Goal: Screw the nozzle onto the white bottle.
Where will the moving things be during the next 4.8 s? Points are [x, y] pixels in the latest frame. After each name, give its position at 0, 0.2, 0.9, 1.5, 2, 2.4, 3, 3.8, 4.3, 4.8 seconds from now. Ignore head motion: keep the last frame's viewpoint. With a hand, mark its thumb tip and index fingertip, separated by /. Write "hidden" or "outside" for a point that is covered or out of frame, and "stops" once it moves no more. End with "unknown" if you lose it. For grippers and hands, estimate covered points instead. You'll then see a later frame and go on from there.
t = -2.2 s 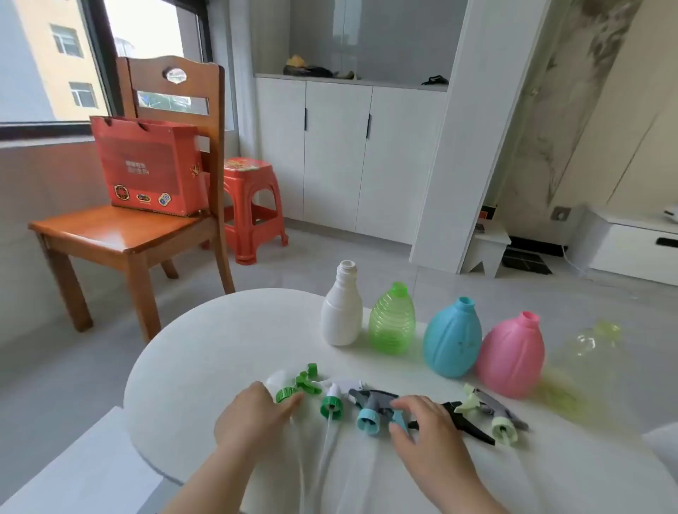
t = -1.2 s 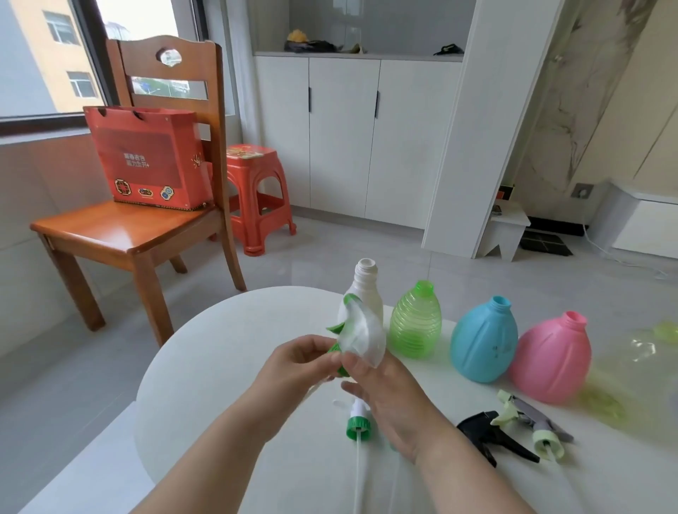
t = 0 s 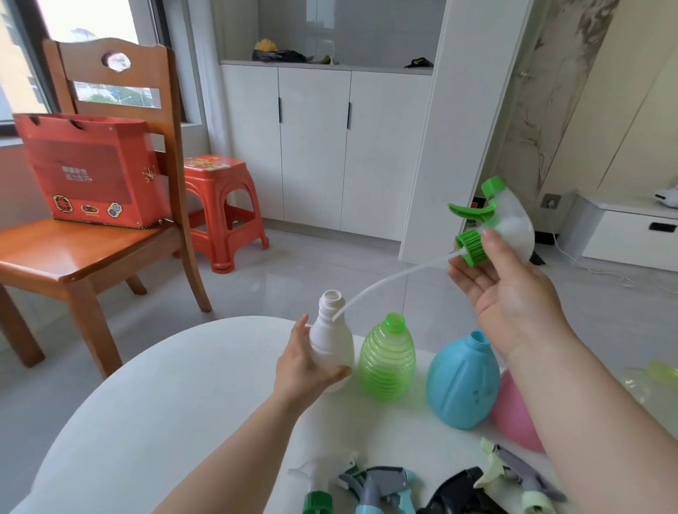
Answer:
white plastic bottle: [332, 342] [325, 346] outside outside outside outside [244, 493] [243, 493] [238, 493] outside
translucent spray nozzle with green trigger: [502, 220] [499, 215] [430, 239] [460, 238] [287, 345] [273, 355] [303, 356] [347, 323] [332, 325] [260, 344]
left hand: [347, 371]/[309, 315] [341, 373]/[315, 326] outside/[241, 455] outside/[207, 467] outside/[241, 473] outside/[252, 474] outside/[235, 427] outside/[226, 463] [199, 500]/[221, 464] outside
right hand: [480, 228]/[475, 230] [480, 223]/[473, 224] [401, 254]/[400, 261] [434, 244]/[425, 255] [265, 379]/[265, 372] [258, 420]/[243, 396] [265, 405]/[262, 403] [326, 365]/[311, 351] [311, 364]/[302, 354] [250, 385]/[234, 378]

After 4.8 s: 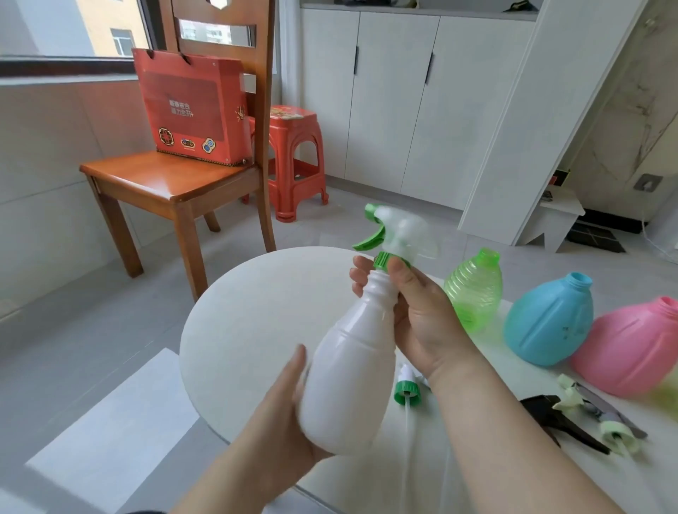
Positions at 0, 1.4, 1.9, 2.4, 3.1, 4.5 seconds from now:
white plastic bottle: [353, 371] [356, 341] [340, 338] [333, 342] [315, 337] [312, 260]
translucent spray nozzle with green trigger: [399, 232] [451, 232] [447, 225] [440, 231] [326, 244] [316, 188]
left hand: [304, 349]/[357, 362] [349, 394]/[329, 323] [307, 379]/[342, 341] [321, 403]/[311, 322] [355, 364]/[294, 303] [331, 281]/[300, 244]
right hand: [391, 262]/[369, 261] [399, 250]/[410, 257] [389, 244]/[403, 252] [383, 249]/[392, 256] [299, 264]/[319, 255] [374, 361]/[384, 326]

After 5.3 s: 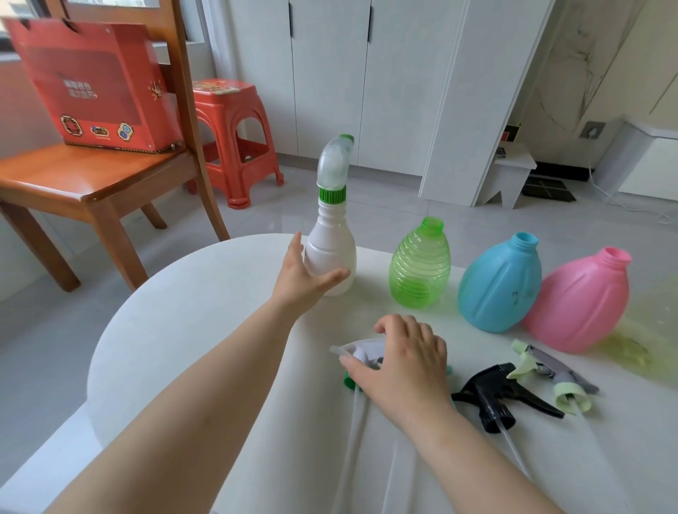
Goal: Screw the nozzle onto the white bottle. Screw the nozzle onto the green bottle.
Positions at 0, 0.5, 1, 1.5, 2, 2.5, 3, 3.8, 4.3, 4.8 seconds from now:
green ribbed bottle: [421, 266] [421, 266] [421, 266] [421, 266] [433, 265] [301, 363] [251, 382] [242, 396] [263, 356] [274, 363]
white spray nozzle with dark green trigger: [363, 355] [344, 352] [425, 264] [530, 251] [536, 242] [512, 193] [431, 154] [298, 250] [348, 253] [350, 241]
left hand: [345, 269]/[299, 230] [243, 321]/[253, 311] [312, 313]/[323, 309] [424, 292]/[380, 243] [441, 285]/[405, 241] [323, 387]/[296, 310] [289, 407]/[263, 328] [291, 416]/[263, 326] [316, 385]/[258, 302] [216, 327]/[276, 333]
right hand: [341, 348]/[372, 322] [340, 357]/[355, 349] [417, 278]/[419, 285] [515, 271]/[524, 269] [525, 265]/[527, 254] [490, 215]/[498, 208] [404, 180]/[400, 167] [268, 301]/[264, 284] [298, 289]/[305, 281] [306, 276]/[308, 268]

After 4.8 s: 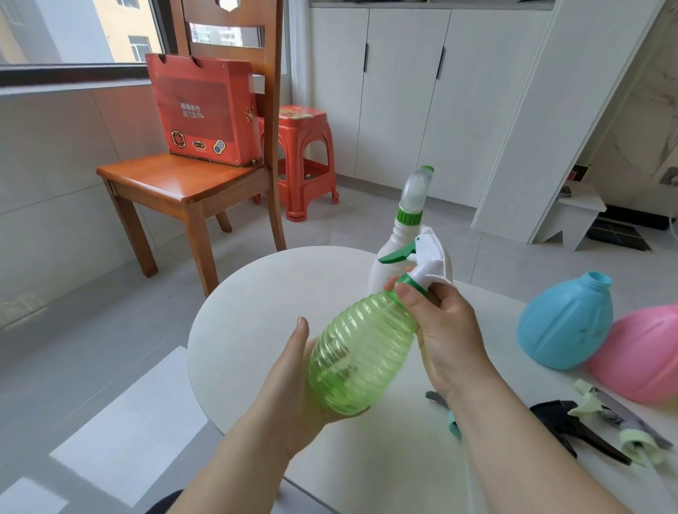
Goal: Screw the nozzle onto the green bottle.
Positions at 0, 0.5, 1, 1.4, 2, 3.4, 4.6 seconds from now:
green ribbed bottle: [361, 353] [350, 337] [363, 328] [362, 319] [367, 325] [398, 348] [460, 304]
white spray nozzle with dark green trigger: [426, 260] [434, 254] [450, 263] [449, 257] [452, 254] [493, 278] [498, 243]
left hand: [305, 319]/[353, 332] [287, 304]/[348, 313] [356, 329]/[300, 277] [367, 341]/[324, 292] [373, 372]/[321, 294] [413, 406]/[366, 323] [418, 399]/[406, 355]
right hand: [390, 285]/[394, 278] [406, 288]/[396, 271] [413, 276]/[409, 266] [408, 274]/[409, 267] [413, 275]/[414, 275] [427, 288]/[414, 281] [450, 288]/[471, 262]

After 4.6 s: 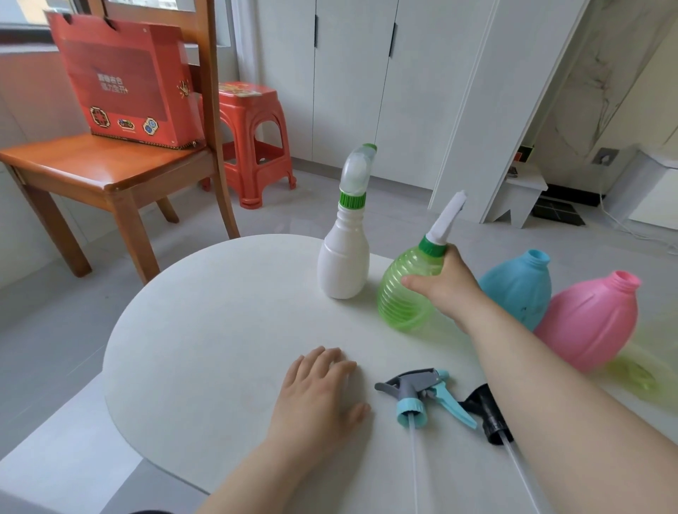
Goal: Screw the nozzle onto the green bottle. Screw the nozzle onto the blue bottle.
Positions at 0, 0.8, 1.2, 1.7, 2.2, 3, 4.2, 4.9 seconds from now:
white spray nozzle with dark green trigger: [444, 224] [428, 218] stops
blue plastic bottle: [517, 289] [517, 289] [517, 289] [517, 289] [517, 289] [517, 289] [465, 368] [381, 400]
gray spray nozzle with blue trigger: [413, 388] [413, 388] [413, 388] [407, 405] [413, 404] [669, 263] outside [462, 268]
left hand: [367, 392]/[355, 346] [368, 390]/[359, 347] [352, 380]/[351, 352] [333, 388]/[333, 364] [332, 389]/[334, 365] [486, 362]/[471, 317] [488, 411]/[463, 316] [405, 452]/[377, 341]
right hand: [398, 273]/[419, 244] [391, 278]/[421, 236] [421, 311]/[444, 301] [381, 402]/[413, 389] [401, 416]/[419, 399] [620, 277]/[630, 272] outside [434, 286]/[435, 284]

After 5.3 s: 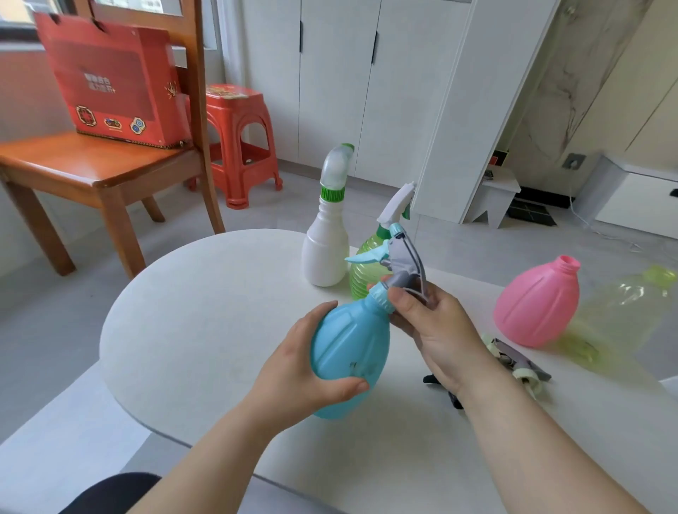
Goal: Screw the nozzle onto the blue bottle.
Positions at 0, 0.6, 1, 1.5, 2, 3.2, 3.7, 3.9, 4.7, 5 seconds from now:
blue plastic bottle: [350, 352] [360, 349] [358, 360] [346, 331] [350, 319] [371, 324] [352, 326] [353, 324] [371, 326] [367, 327]
gray spray nozzle with blue trigger: [400, 263] [403, 266] [425, 286] [422, 252] [438, 279] [459, 270] [438, 279] [440, 269] [462, 264] [455, 262]
left hand: [368, 390]/[347, 304] [382, 387]/[357, 302] [350, 363]/[321, 307] [303, 311]/[326, 303] [348, 378]/[301, 285] [356, 379]/[328, 297] [341, 376]/[315, 298] [296, 307]/[329, 294] [357, 385]/[334, 301] [353, 377]/[337, 301]
right hand: [383, 289]/[378, 286] [384, 293]/[383, 288] [408, 297]/[403, 294] [402, 270]/[397, 270] [412, 271]/[411, 278] [438, 271]/[437, 276] [415, 279]/[416, 281] [423, 274]/[419, 273] [404, 266]/[406, 277] [402, 252]/[396, 270]

